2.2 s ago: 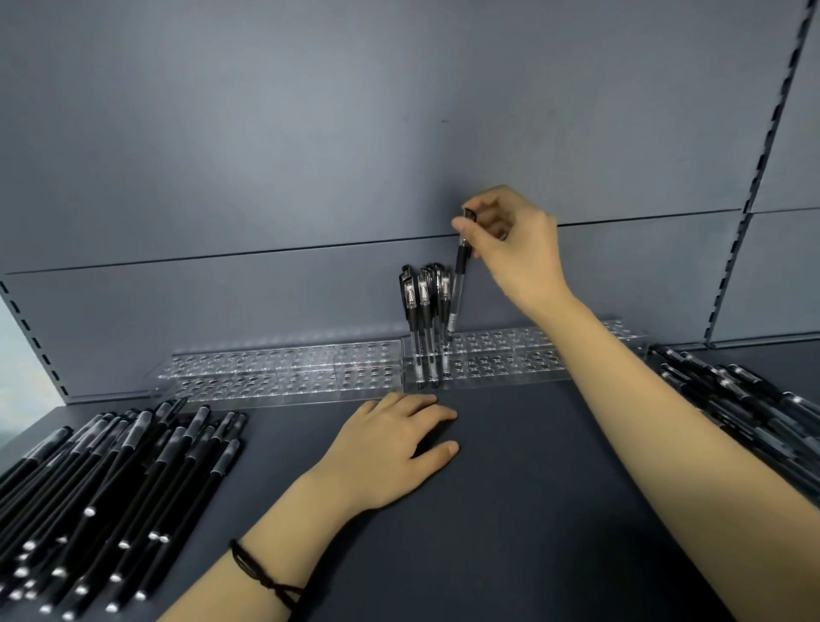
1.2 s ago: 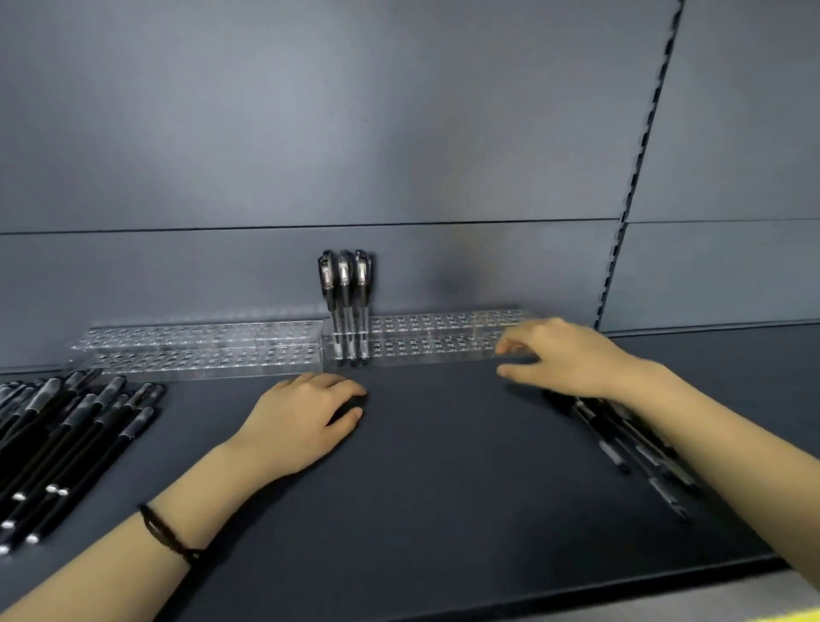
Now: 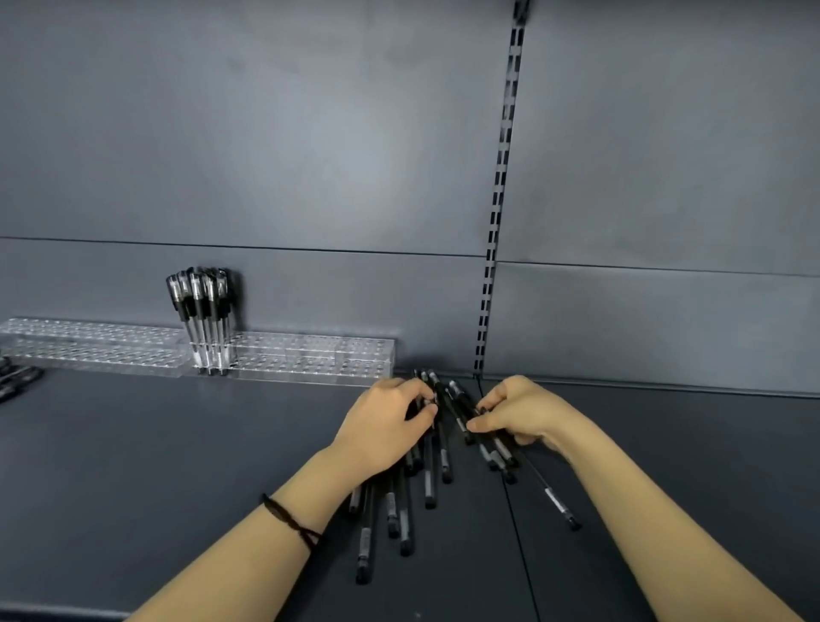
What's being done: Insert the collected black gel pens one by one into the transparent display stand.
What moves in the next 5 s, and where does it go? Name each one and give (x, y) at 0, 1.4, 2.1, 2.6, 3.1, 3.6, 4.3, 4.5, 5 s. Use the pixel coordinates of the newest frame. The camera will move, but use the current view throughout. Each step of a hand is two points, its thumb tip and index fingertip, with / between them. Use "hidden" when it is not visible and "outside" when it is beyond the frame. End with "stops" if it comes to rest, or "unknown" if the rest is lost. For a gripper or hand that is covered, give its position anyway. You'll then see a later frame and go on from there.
bunch of black gel pens: (442, 423) (413, 386) (407, 382) (407, 379) (402, 384) (436, 399) (416, 392) (430, 395) (375, 374)
left hand: (431, 402)/(432, 394) (419, 363)/(426, 359) (417, 365)/(435, 362) (415, 362)/(432, 368) (415, 368)/(432, 375) (440, 368)/(459, 372) (430, 369)/(443, 368) (447, 374)/(458, 372) (406, 347)/(398, 351)
right hand: (465, 426)/(478, 412) (427, 400)/(425, 403) (462, 422)/(476, 402) (483, 440)/(501, 421) (473, 402)/(478, 403) (427, 419)/(429, 423) (451, 365)/(449, 363) (446, 361)/(452, 369) (417, 438)/(437, 407)

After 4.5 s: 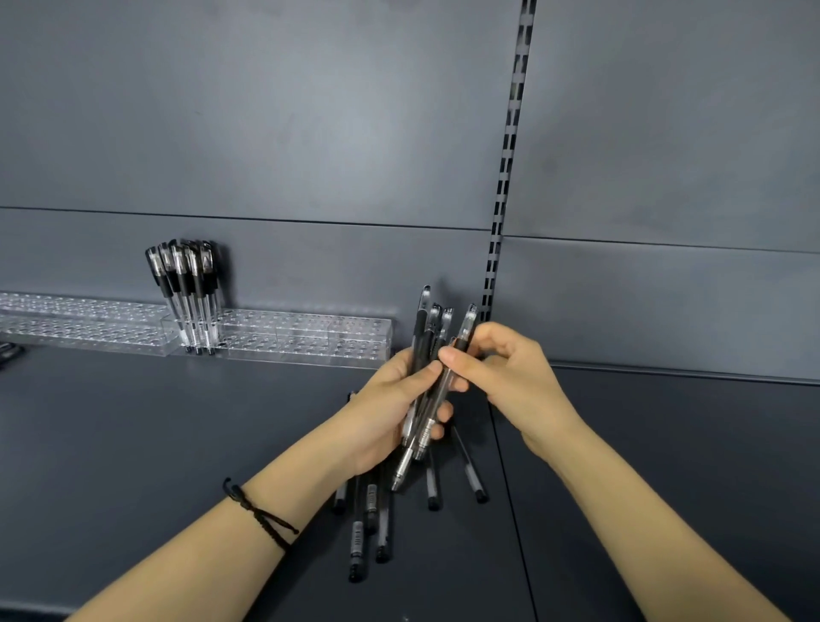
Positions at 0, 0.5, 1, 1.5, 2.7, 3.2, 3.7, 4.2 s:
bunch of black gel pens: (425, 382) (366, 359) (378, 369) (378, 373) (388, 380) (418, 392) (426, 410) (353, 328)
left hand: (445, 360)/(457, 357) (401, 330)/(392, 334) (410, 334)/(399, 350) (413, 348)/(400, 353) (399, 335)/(414, 328) (440, 364)/(449, 361) (469, 389)/(462, 374) (384, 307)/(382, 285)
right hand: (443, 346)/(450, 354) (411, 427)/(435, 394) (436, 411)/(461, 393) (459, 430)/(474, 413) (416, 407)/(411, 410) (446, 342)/(438, 344) (440, 340)/(444, 317) (435, 371)/(432, 360)

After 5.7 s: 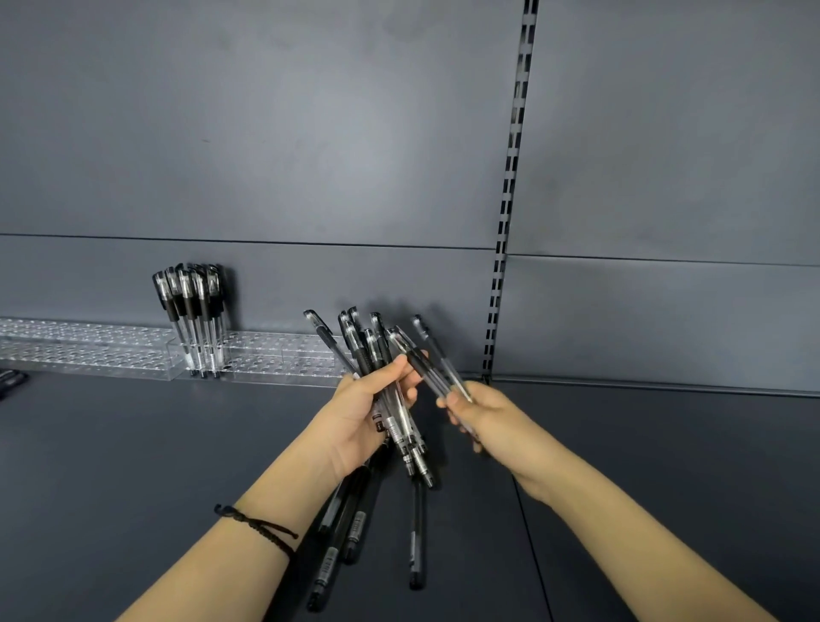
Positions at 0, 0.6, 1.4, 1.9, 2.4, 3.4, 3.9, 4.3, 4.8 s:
bunch of black gel pens: (382, 391) (393, 394) (481, 372) (484, 388) (471, 366) (179, 356) (146, 370) stops
black gel pen: hidden hidden hidden hidden hidden (169, 348) (158, 258) (152, 281) (128, 298)
left hand: (411, 361)/(419, 364) (422, 364)/(427, 360) (516, 400)/(508, 378) (515, 423)/(506, 404) (507, 385)/(505, 378) (199, 357)/(231, 350) (169, 369)/(188, 359) (171, 371)/(190, 362) (166, 365)/(194, 359)
right hand: (446, 390)/(433, 404) (415, 408)/(417, 437) (478, 237)/(461, 202) (476, 275)/(449, 297) (468, 271)/(456, 258) (215, 329)/(229, 317) (239, 253)/(252, 209) (225, 272)/(222, 232) (211, 281)/(215, 261)

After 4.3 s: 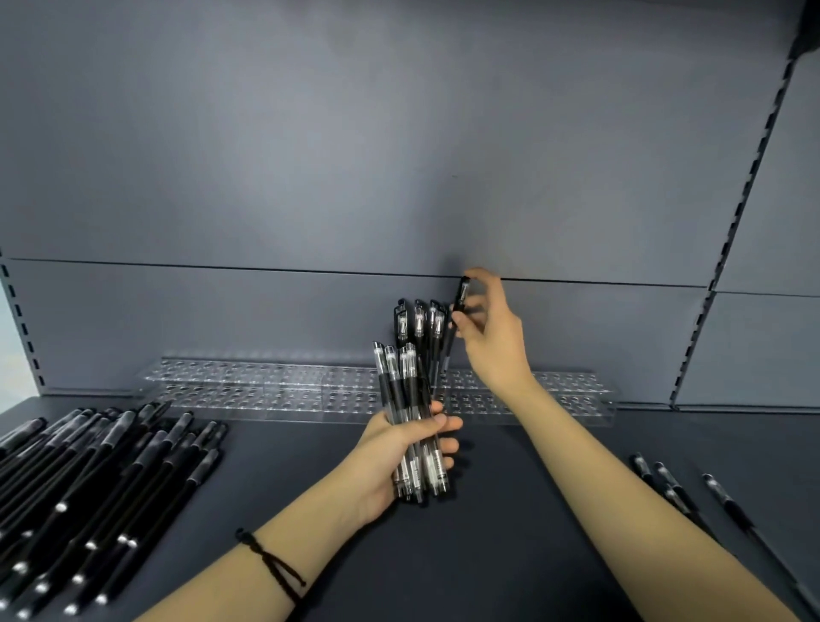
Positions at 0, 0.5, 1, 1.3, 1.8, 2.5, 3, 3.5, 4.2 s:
bunch of black gel pens: (410, 421) (405, 422) (403, 420) (399, 422) (398, 420) (398, 421) (397, 425) (393, 422) (402, 433)
black gel pen: (452, 327) (444, 347) (444, 347) (444, 347) hidden hidden hidden hidden hidden
black gel pen: hidden hidden (440, 400) (480, 328) (445, 356) hidden hidden hidden hidden
black gel pen: hidden hidden hidden hidden hidden (455, 363) (465, 333) (444, 358) hidden
left hand: (449, 422)/(447, 409) (445, 416)/(445, 405) (445, 415)/(449, 401) (437, 416)/(435, 401) (439, 413)/(437, 400) (438, 409)/(444, 397) (438, 416)/(441, 409) (434, 409)/(432, 394) (435, 414)/(443, 408)
right hand: (458, 311)/(464, 271) (465, 323)/(461, 301) (438, 378)/(440, 363) (487, 315)/(509, 265) (451, 335)/(444, 295) (458, 315)/(477, 292) (484, 302)/(491, 282) (472, 355)/(457, 345) (510, 295)/(521, 267)

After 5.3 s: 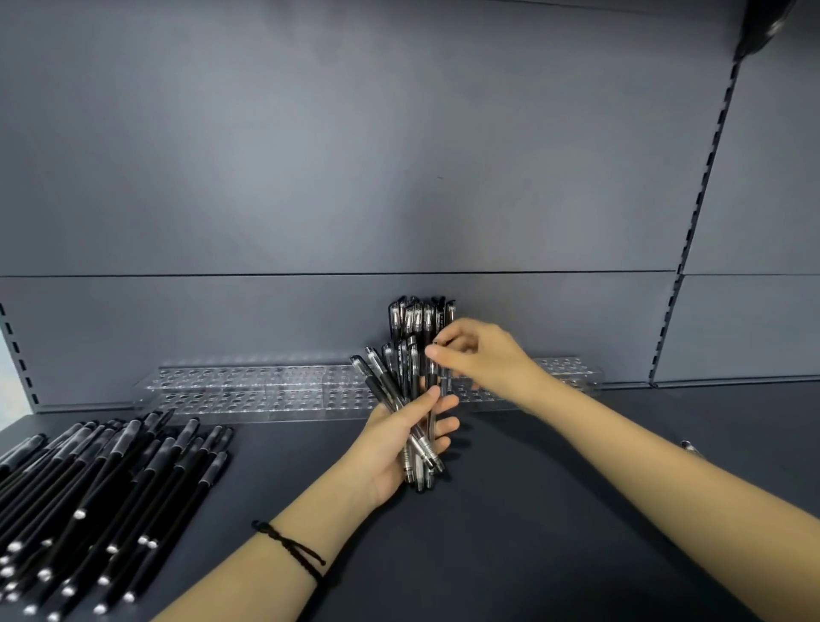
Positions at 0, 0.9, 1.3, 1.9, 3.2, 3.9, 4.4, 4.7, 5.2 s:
black gel pen: (432, 391) (453, 349) hidden hidden hidden hidden hidden hidden hidden
black gel pen: hidden hidden (432, 390) (480, 325) (462, 351) (462, 351) hidden hidden hidden
black gel pen: hidden hidden hidden hidden (496, 324) (481, 317) (465, 346) hidden hidden
black gel pen: hidden hidden hidden hidden hidden hidden hidden (433, 394) (500, 315)
left hand: (442, 390)/(449, 388) (442, 396)/(435, 401) (444, 397)/(445, 394) (427, 386)/(424, 401) (441, 398)/(446, 387) (441, 398)/(447, 386) (439, 387)/(434, 401) (436, 392)/(439, 386) (436, 393)/(439, 393)
right hand: (427, 348)/(431, 346) (462, 307)/(454, 300) (421, 346)/(430, 337) (494, 287)/(502, 273) (505, 279)/(517, 276) (492, 277)/(501, 272) (466, 298)/(463, 314) (432, 348)/(440, 334) (526, 285)/(524, 264)

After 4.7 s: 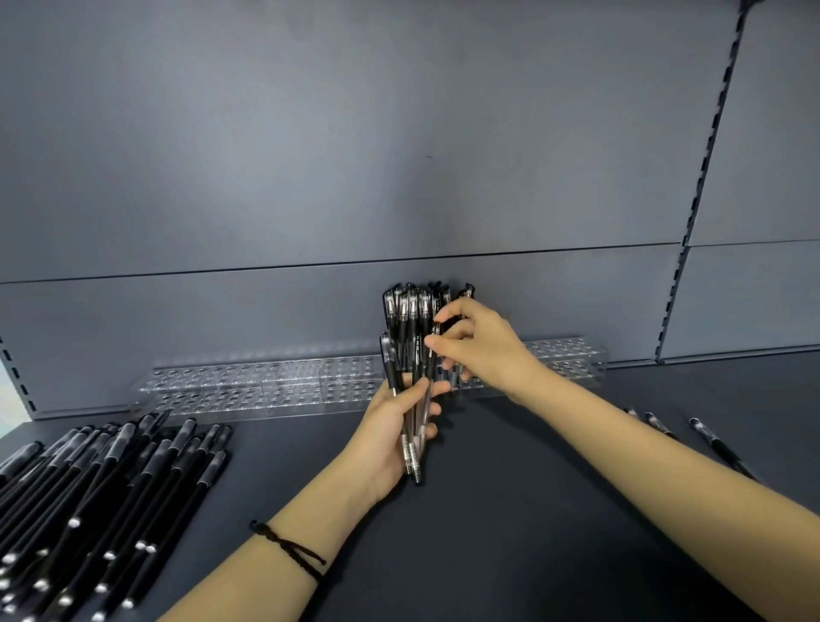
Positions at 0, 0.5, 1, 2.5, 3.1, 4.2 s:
bunch of black gel pens: (406, 408) (406, 411) (404, 414) (428, 406) (450, 402) (449, 408)
black gel pen: (429, 382) (496, 297) (467, 331) hidden hidden hidden
black gel pen: hidden hidden hidden hidden (470, 376) (495, 295)
left hand: (432, 380)/(436, 373) (432, 381)/(435, 381) (421, 374)/(436, 376) (435, 374)/(445, 393) (481, 371)/(482, 363) (457, 373)/(462, 382)
right hand: (427, 335)/(434, 320) (522, 264)/(519, 242) (482, 285)/(472, 275) (482, 292)/(484, 268) (462, 331)/(458, 332) (501, 260)/(502, 247)

